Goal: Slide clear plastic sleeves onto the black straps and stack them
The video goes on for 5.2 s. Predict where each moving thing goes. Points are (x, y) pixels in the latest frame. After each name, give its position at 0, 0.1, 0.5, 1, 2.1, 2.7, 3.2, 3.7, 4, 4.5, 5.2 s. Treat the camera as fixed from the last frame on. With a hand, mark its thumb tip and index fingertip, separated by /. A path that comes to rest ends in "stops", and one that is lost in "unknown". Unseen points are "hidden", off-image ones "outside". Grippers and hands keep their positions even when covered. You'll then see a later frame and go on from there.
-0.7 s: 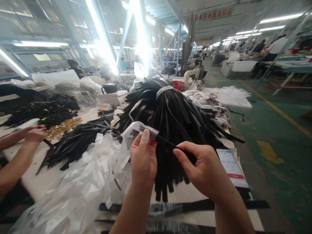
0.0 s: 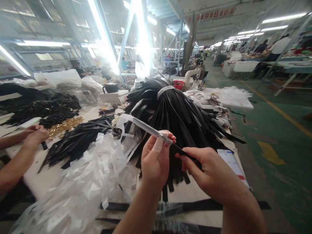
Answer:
black strap: (179, 151) (177, 155) (158, 164) (158, 143) (165, 147) (163, 147) (155, 145) (144, 143) (137, 132) (141, 137) (148, 131)
clear plastic sleeve: (126, 120) (129, 121) (115, 121) (128, 91) (135, 119) (134, 138) (137, 139) (144, 143) (137, 132) (143, 137) (151, 130)
left hand: (165, 138)/(169, 137) (160, 139)/(165, 139) (138, 135)/(149, 148) (157, 137)/(166, 153) (162, 134)/(170, 141) (174, 150)/(188, 151) (169, 145)/(180, 144) (140, 135)/(156, 131) (166, 138)/(176, 149) (163, 139)/(172, 140) (185, 150)/(191, 162)
right hand: (182, 159)/(180, 165) (180, 163)/(178, 172) (165, 174)/(159, 174) (163, 158)/(157, 162) (166, 150)/(168, 165) (174, 160)/(170, 171) (176, 162)/(177, 176) (167, 161)/(171, 174) (165, 153)/(162, 163) (169, 151)/(171, 166) (197, 133)/(183, 141)

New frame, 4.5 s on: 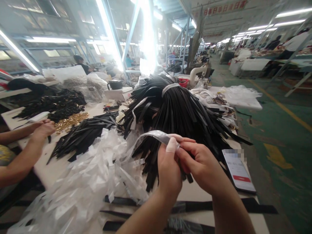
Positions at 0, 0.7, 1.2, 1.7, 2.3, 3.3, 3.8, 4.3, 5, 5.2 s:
black strap: (146, 134) (153, 128) (151, 141) (190, 148) (207, 202) hidden hidden hidden hidden hidden
clear plastic sleeve: (149, 134) (156, 128) (151, 141) (179, 153) (191, 212) hidden hidden hidden hidden hidden
black strap: hidden hidden hidden hidden hidden hidden hidden (174, 179) (169, 178) (167, 178)
clear plastic sleeve: hidden hidden hidden hidden hidden hidden (125, 169) (131, 175) (146, 182) (143, 183)
left hand: (169, 137)/(178, 138) (192, 148)/(197, 161) (135, 122)/(148, 122) (178, 159)/(176, 172) outside/(182, 224) outside/(178, 219) (130, 168)/(134, 169) (135, 182)/(147, 172) (149, 181)/(152, 181) (152, 186)/(157, 187)
right hand: (175, 149)/(176, 164) (205, 132)/(189, 140) (163, 170)/(165, 184) (216, 128)/(198, 135) (283, 166)/(258, 168) (206, 207)/(198, 203) (180, 203)/(178, 200) (167, 189)/(165, 184) (163, 187)/(162, 175) (161, 185)/(160, 186)

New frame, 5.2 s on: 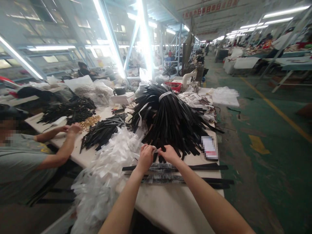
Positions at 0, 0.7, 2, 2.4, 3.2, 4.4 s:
black strap: (162, 149) (163, 155) (168, 154) (166, 154) (165, 154) (163, 161)
clear plastic sleeve: (150, 150) (145, 147) (148, 145) (148, 146) (147, 147) (142, 145)
left hand: (155, 150)/(157, 151) (157, 152)/(157, 155) (161, 148)/(162, 147) (161, 149)/(162, 150) (159, 149)/(160, 151) (158, 157)/(161, 156)
right hand: (159, 152)/(159, 153) (161, 155)/(161, 159) (170, 156)/(170, 161) (169, 159)/(168, 163) (168, 158)/(167, 162) (165, 165)/(166, 173)

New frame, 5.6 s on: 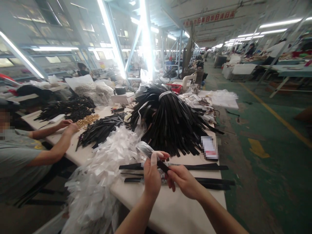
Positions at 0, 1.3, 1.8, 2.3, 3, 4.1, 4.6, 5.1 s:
black strap: (163, 167) (174, 157) (167, 149) (163, 144) (156, 140) (159, 140) (160, 148) (160, 181)
clear plastic sleeve: (144, 148) (161, 148) (158, 142) (163, 144) (163, 147) (170, 154) (174, 160) (185, 182)
left hand: (158, 156)/(165, 160) (181, 160)/(188, 164) (180, 161)/(187, 163) (170, 152)/(176, 152) (167, 153)/(172, 153) (169, 153)/(173, 154) (184, 169)/(181, 165) (194, 194)/(192, 177)
right hand: (167, 171)/(167, 181) (185, 171)/(187, 181) (184, 172)/(181, 181) (181, 165)/(181, 174) (177, 167)/(176, 175) (179, 169)/(179, 176) (184, 167)/(187, 175) (214, 176)/(216, 179)

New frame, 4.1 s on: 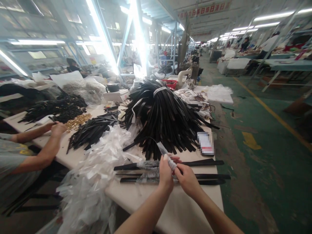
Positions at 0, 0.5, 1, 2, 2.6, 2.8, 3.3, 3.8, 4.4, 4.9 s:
black strap: (154, 140) (154, 150) (154, 184) (144, 173) (155, 170) (158, 174) (161, 175) (161, 175) (159, 170) (157, 175)
clear plastic sleeve: (165, 153) (169, 161) (180, 183) (168, 170) (177, 166) (172, 164) (164, 173) (167, 172) (164, 168) (164, 174)
left hand: (164, 152)/(168, 153) (179, 170)/(177, 165) (189, 199)/(188, 179) (133, 181)/(142, 173) (161, 171)/(163, 169) (154, 172)/(160, 173) (156, 174)/(158, 174) (158, 173)/(158, 174) (172, 177)/(173, 165) (174, 179)/(173, 165)
right hand: (175, 168)/(175, 176) (179, 167)/(182, 175) (210, 175)/(212, 178) (195, 172)/(194, 176) (197, 169)/(200, 175) (194, 169)/(191, 161) (172, 170)/(170, 171) (179, 171)/(177, 173) (187, 173)/(191, 180) (194, 166)/(196, 167)

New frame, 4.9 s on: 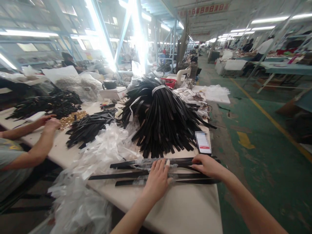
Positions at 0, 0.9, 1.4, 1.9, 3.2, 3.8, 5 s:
black strap: (156, 175) (149, 175) stops
clear plastic sleeve: (163, 174) (151, 178) (151, 178) (151, 178) hidden hidden hidden
black strap: hidden (171, 130) (173, 140) (189, 184) (185, 190) (178, 188) (164, 181)
clear plastic sleeve: hidden (75, 220) (124, 157) (148, 144) (148, 158) (154, 156) (142, 156)
left hand: (173, 179)/(172, 165) (83, 210)/(80, 210) (117, 131)/(118, 119) (137, 136)/(131, 133) (161, 167)/(162, 169) (160, 165)/(161, 170) (144, 161)/(152, 163)
right hand: (193, 165)/(195, 166) (174, 143)/(176, 143) (179, 167)/(173, 162) (182, 165)/(179, 169) (170, 169)/(168, 172) (164, 172)/(164, 180) (163, 182)/(162, 192)

